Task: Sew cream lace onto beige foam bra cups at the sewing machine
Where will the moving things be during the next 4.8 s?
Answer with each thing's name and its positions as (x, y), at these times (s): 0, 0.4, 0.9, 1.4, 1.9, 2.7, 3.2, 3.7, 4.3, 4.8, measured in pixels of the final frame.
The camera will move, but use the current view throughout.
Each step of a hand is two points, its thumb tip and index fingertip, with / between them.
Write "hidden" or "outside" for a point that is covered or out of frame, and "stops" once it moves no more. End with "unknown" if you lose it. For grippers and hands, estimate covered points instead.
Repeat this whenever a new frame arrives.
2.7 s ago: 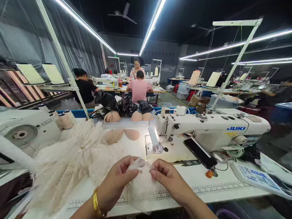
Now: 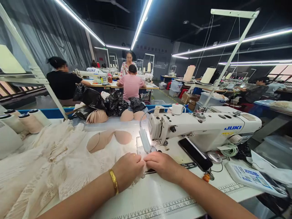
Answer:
cream lace piece: (141, 172) (145, 168) (146, 168) (147, 167) (137, 142) (140, 150) (137, 187) (132, 191) (135, 190) (143, 188)
beige foam bra cup: (143, 161) (147, 161) (148, 160) (150, 159) (150, 153) (145, 153) (135, 194) (137, 218) (143, 210) (149, 203)
left hand: (134, 169)/(137, 172) (140, 166)/(139, 172) (144, 167)/(145, 171) (145, 162)/(146, 164) (147, 159)/(148, 158) (141, 155)/(144, 156) (120, 190)/(122, 186) (133, 181)/(136, 176) (138, 182)/(141, 174) (143, 177)/(148, 174)
right hand: (152, 164)/(145, 169) (157, 166)/(148, 170) (158, 166)/(151, 173) (157, 162)/(149, 162) (158, 159)/(150, 158) (155, 159)/(152, 161) (150, 175)/(150, 162) (157, 207)/(153, 190) (158, 199)/(154, 181) (159, 196)/(158, 176)

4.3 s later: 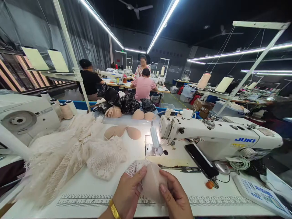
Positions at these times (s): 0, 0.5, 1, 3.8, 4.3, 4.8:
cream lace piece: (144, 173) (150, 174) (151, 170) (157, 161) (157, 162) (161, 160)
beige foam bra cup: (153, 181) (157, 179) (158, 177) (157, 154) stops
left hand: (148, 166)/(149, 162) (152, 164)/(155, 164) (156, 162)/(158, 165) (148, 157)/(148, 160) (151, 152)/(149, 159) (154, 153)/(155, 161)
right hand: (162, 184)/(159, 172) (163, 183)/(163, 169) (163, 184)/(164, 164) (167, 163)/(163, 170) (170, 159)/(163, 160) (171, 153)/(164, 151)

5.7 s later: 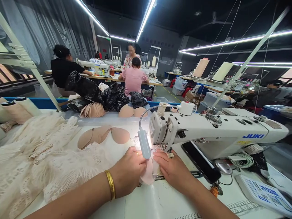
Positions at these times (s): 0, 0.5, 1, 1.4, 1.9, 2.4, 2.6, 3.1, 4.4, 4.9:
cream lace piece: (153, 164) (153, 164) (153, 162) (152, 164) (151, 164) (151, 164) (151, 164) (140, 144) (133, 142) (133, 142)
beige foam bra cup: (148, 172) (151, 168) (150, 166) (150, 166) (150, 167) (151, 166) (151, 165) (143, 147) (139, 138) (139, 138)
left hand: (137, 175)/(140, 174) (135, 165)/(141, 170) (135, 166)/(138, 170) (135, 165)/(140, 168) (137, 166)/(139, 171) unknown
right hand: (165, 163)/(153, 160) (164, 163)/(151, 155) (163, 163)/(151, 153) (166, 157)/(158, 153) (166, 157)/(158, 154) (164, 167)/(156, 172) (164, 168)/(156, 173) (161, 164)/(151, 163) (126, 203)/(132, 216) (147, 185)/(144, 195)

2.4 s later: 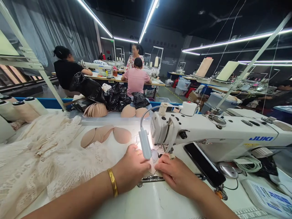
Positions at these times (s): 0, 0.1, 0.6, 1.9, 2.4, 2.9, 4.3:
cream lace piece: (152, 164) (152, 164) (142, 144) (134, 141) stops
beige foam bra cup: (152, 167) (152, 166) (144, 147) (140, 138) stops
cream lace piece: hidden hidden hidden (119, 215) (122, 214) (125, 199) outside
beige foam bra cup: hidden hidden hidden (109, 143) (109, 143) (118, 138) outside
right hand: (165, 168)/(157, 173) (165, 169)/(157, 174) (162, 165)/(152, 163) (125, 203)/(131, 216) (147, 186)/(145, 195) (142, 171)/(143, 182) (144, 194)/(141, 194)

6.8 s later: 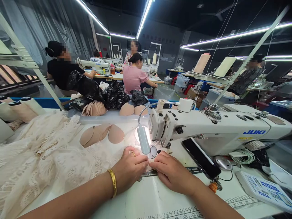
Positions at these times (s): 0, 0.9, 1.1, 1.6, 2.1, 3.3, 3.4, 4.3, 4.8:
cream lace piece: (147, 167) (146, 152) (145, 150) (139, 169) (119, 198) (141, 191) (144, 194) (141, 199) (138, 195)
beige foam bra cup: (149, 163) (148, 154) (147, 152) (142, 169) outside (145, 201) (149, 204) (152, 205) (150, 200)
left hand: (145, 163)/(147, 168) (143, 154)/(144, 155) (143, 151)/(142, 153) (125, 175)/(135, 168) (121, 203)/(131, 184) (140, 187)/(136, 181) (144, 190)/(142, 182) unknown
right hand: (161, 168)/(150, 169) (159, 163)/(150, 160) (159, 162)/(150, 160) (140, 173)/(142, 158) outside/(126, 197) (158, 192)/(159, 174) (161, 189)/(163, 182) (171, 188)/(158, 175) (158, 206)/(160, 168)

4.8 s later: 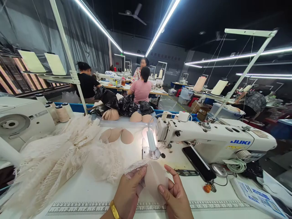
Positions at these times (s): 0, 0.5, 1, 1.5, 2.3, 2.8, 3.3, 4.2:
cream lace piece: (147, 176) (147, 172) (154, 186) (159, 184) (158, 183) (155, 177) (155, 170) (153, 162)
beige foam bra cup: (156, 181) (153, 178) (153, 168) (156, 166) (155, 164) (154, 160) (154, 155) (153, 153)
left hand: (148, 165)/(151, 164) (151, 159)/(155, 164) (144, 176)/(150, 184) (147, 180)/(153, 179) (140, 177)/(151, 178) (139, 167)/(148, 169) unknown
right hand: (161, 184)/(163, 165) (158, 192)/(163, 166) (158, 159)/(152, 164) (162, 159)/(156, 162) (164, 159)/(158, 161) (165, 160)/(160, 166) (168, 157)/(161, 157) (159, 163)/(157, 157)

